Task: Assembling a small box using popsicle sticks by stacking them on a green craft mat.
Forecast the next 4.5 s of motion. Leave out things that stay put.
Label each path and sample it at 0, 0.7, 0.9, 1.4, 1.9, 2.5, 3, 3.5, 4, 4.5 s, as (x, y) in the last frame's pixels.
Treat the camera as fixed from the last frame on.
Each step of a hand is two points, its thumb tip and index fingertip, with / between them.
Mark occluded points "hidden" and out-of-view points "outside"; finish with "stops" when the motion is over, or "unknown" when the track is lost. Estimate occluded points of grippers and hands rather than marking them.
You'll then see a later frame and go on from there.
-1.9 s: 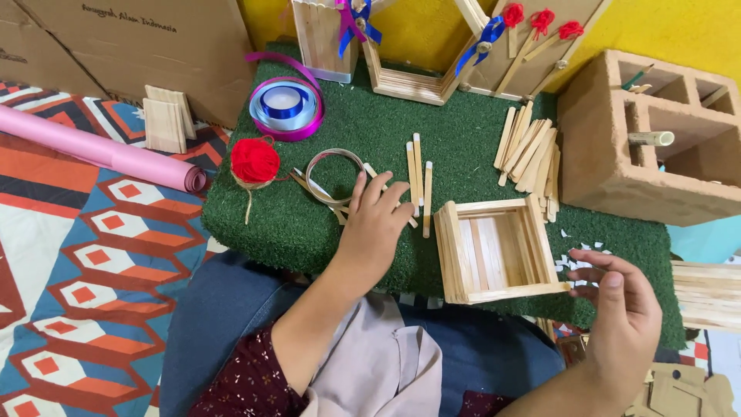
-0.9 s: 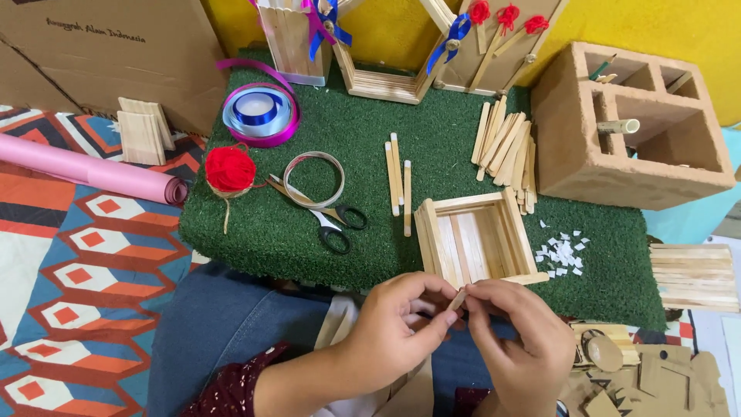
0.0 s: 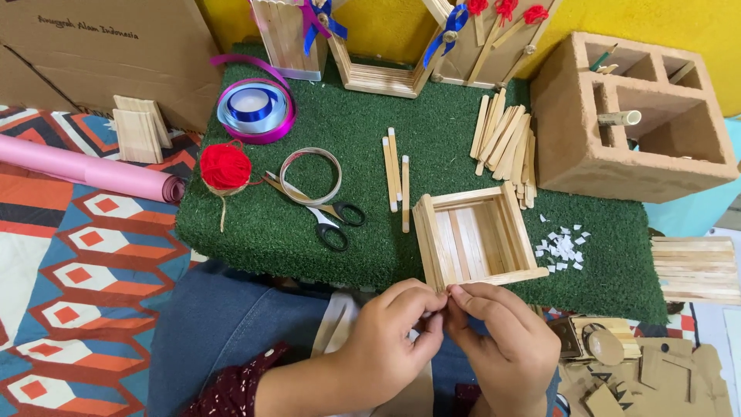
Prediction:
popsicle stick with taped ends: (441, 301) (443, 298) (442, 298) (453, 310) (456, 299) (442, 299) (444, 301) (452, 303) (441, 280) (446, 298)
left hand: (436, 323)/(442, 306) (442, 314)/(440, 299) (439, 323)/(444, 293) (453, 329)/(455, 310) (447, 337)/(456, 300) (444, 312)/(451, 286) (442, 321)/(453, 283) (447, 337)/(458, 301) (441, 300)/(442, 269) (450, 311)/(451, 288)
right hand: (445, 313)/(459, 296) (459, 308)/(466, 292) (453, 302)/(462, 289) (482, 308)/(488, 293) (463, 306)/(473, 292) (523, 301)/(524, 284) (456, 298)/(464, 286) (467, 298)/(472, 285) (594, 266)/(598, 259) (515, 306)/(514, 287)

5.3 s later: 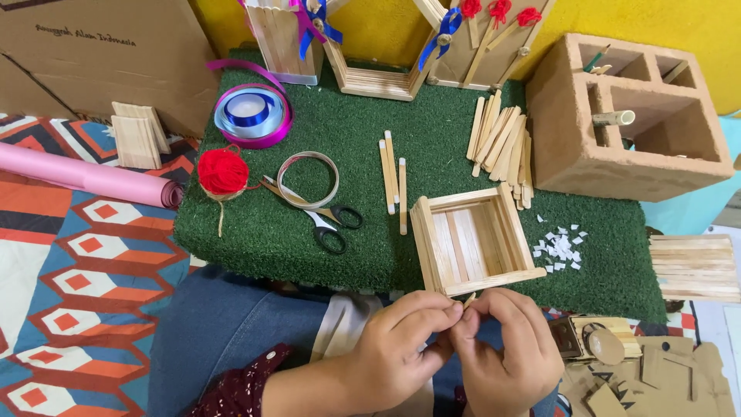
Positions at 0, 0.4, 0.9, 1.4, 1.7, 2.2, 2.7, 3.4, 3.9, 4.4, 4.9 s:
square popsicle stick box: (474, 241) (474, 241) (474, 241) (474, 241) (474, 241) (474, 241) (474, 241) (474, 241) (450, 233) (442, 227) (442, 227)
popsicle stick with taped ends: (461, 309) (455, 304) (448, 303) (456, 304) (458, 307) (396, 260) (395, 254) (401, 260) (344, 227) (377, 251) (376, 280)
left hand: (456, 339)/(455, 317) (453, 322)/(456, 309) (443, 323)/(448, 294) (449, 336)/(455, 309) (450, 331)/(452, 308) (399, 254)/(390, 234) (379, 241)/(376, 222) (384, 252)/(370, 229) (321, 225)/(307, 198) (358, 244)/(346, 224) (419, 290)/(414, 285)
right hand: (467, 314)/(478, 304) (518, 301)/(519, 289) (462, 299)/(471, 286) (457, 304)/(472, 297) (483, 301)/(488, 283) (568, 260)/(576, 264) (566, 269)/(572, 266) (440, 318)/(465, 281) (464, 284)/(481, 260) (423, 300)/(440, 277) (432, 294)/(446, 280)

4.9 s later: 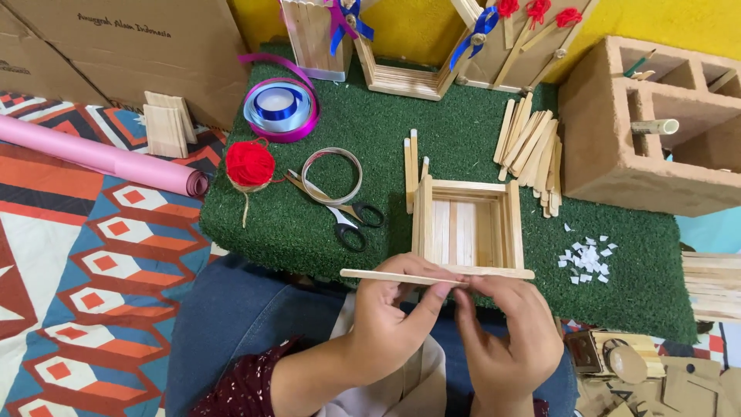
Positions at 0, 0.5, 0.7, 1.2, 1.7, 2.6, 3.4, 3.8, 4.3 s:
popsicle stick with taped ends: (403, 278) (398, 292) (398, 306) (402, 332) (404, 347) (403, 325) (400, 269) (426, 281) (414, 266)
left hand: (448, 291)/(443, 286) (447, 295)/(444, 287) (447, 299)/(446, 293) (449, 304)/(449, 307) (451, 321)/(452, 316) (454, 311)/(449, 306) (444, 287)/(442, 274) (452, 289)/(451, 273) (448, 283)/(447, 274)
right hand: (459, 296)/(475, 283) (465, 296)/(473, 289) (466, 298)/(469, 291) (469, 300)/(481, 300) (466, 306)/(482, 313) (464, 314)/(493, 298) (457, 289)/(462, 279) (458, 294)/(463, 277) (463, 289)/(468, 274)

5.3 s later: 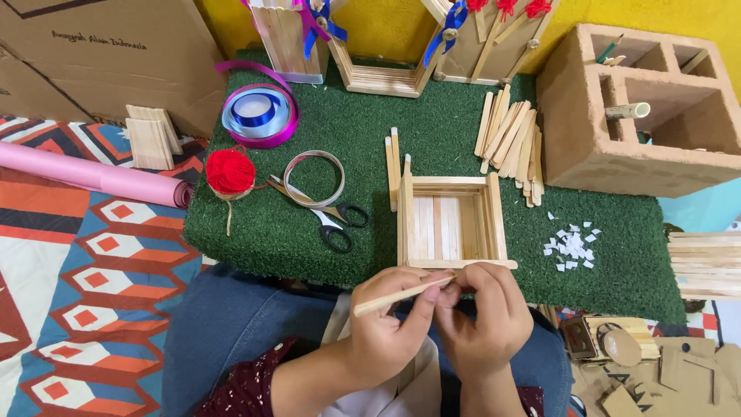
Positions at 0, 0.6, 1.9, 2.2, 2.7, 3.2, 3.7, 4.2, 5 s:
popsicle stick with taped ends: (403, 294) (401, 295) (422, 319) (404, 284) (360, 204) (432, 182) (442, 190) (450, 187) (452, 185)
left hand: (436, 291)/(442, 279) (436, 293)/(438, 281) (442, 307)/(440, 290) (434, 291)/(437, 283) (392, 213)/(396, 206) (402, 190)/(420, 167) (415, 194)/(432, 172) (416, 205)/(414, 167) (407, 192)/(414, 177)
right hand: (443, 284)/(457, 277) (453, 291)/(466, 279) (446, 281)/(459, 272) (465, 290)/(469, 277) (583, 253)/(593, 257) (596, 239)/(598, 243) (496, 221)/(500, 195) (501, 193)/(501, 180) (504, 189)/(496, 178)

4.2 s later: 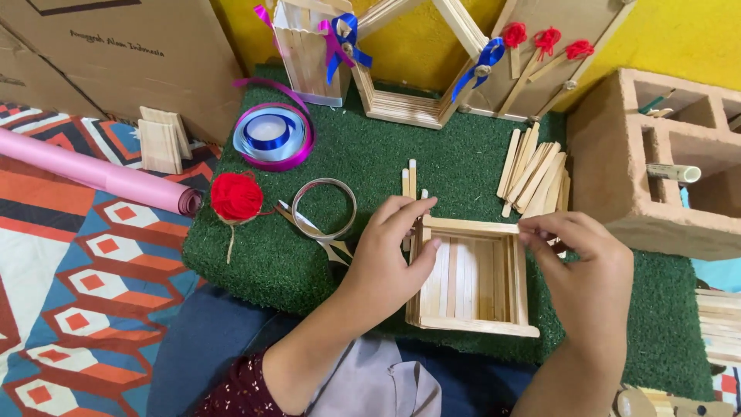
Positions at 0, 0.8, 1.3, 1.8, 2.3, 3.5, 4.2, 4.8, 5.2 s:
popsicle stick with taped ends: (470, 226) (471, 223) (471, 223) (468, 223) (473, 225) (476, 225) (487, 225) (487, 231) (485, 234)
left hand: (434, 245)/(435, 204) (424, 229)/(434, 214) (424, 226)/(432, 214) (424, 227)/(430, 215) (418, 219)/(435, 213) (408, 230)/(438, 206) (407, 220)/(419, 208) (434, 230)/(445, 217) (432, 230)/(446, 222)
right hand: (525, 239)/(526, 226) (527, 233)/(519, 220) (526, 229)/(524, 219) (521, 230)/(520, 226) (528, 229)/(522, 221) (534, 240)/(536, 216) (526, 248)/(532, 228) (542, 247)/(540, 228) (534, 245)/(537, 237)

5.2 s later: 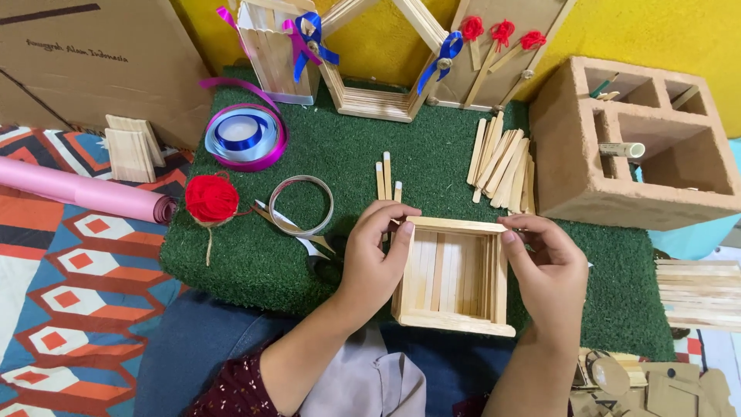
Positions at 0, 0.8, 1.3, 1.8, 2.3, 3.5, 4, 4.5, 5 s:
square popsicle stick box: (453, 275) (452, 269) (465, 265) stops
popsicle stick with taped ends: (388, 178) (388, 178) (374, 184) (380, 188) (410, 214) (443, 317) (445, 312) (446, 306) (450, 305)
left hand: (407, 223)/(421, 214) (376, 225)/(397, 206) (374, 215)/(378, 195) (365, 211)/(369, 200) (386, 236)/(388, 228) (439, 338)/(454, 316) (436, 334)/(450, 312) (434, 333)/(448, 309) (440, 334)/(453, 306)
right hand: (507, 232)/(509, 224) (509, 235)/(506, 220) (503, 252)/(512, 218) (540, 247)/(548, 228) (562, 285)/(565, 273) (456, 314)/(468, 301) (452, 317)/(463, 294) (443, 319)/(462, 301) (451, 314)/(466, 297)

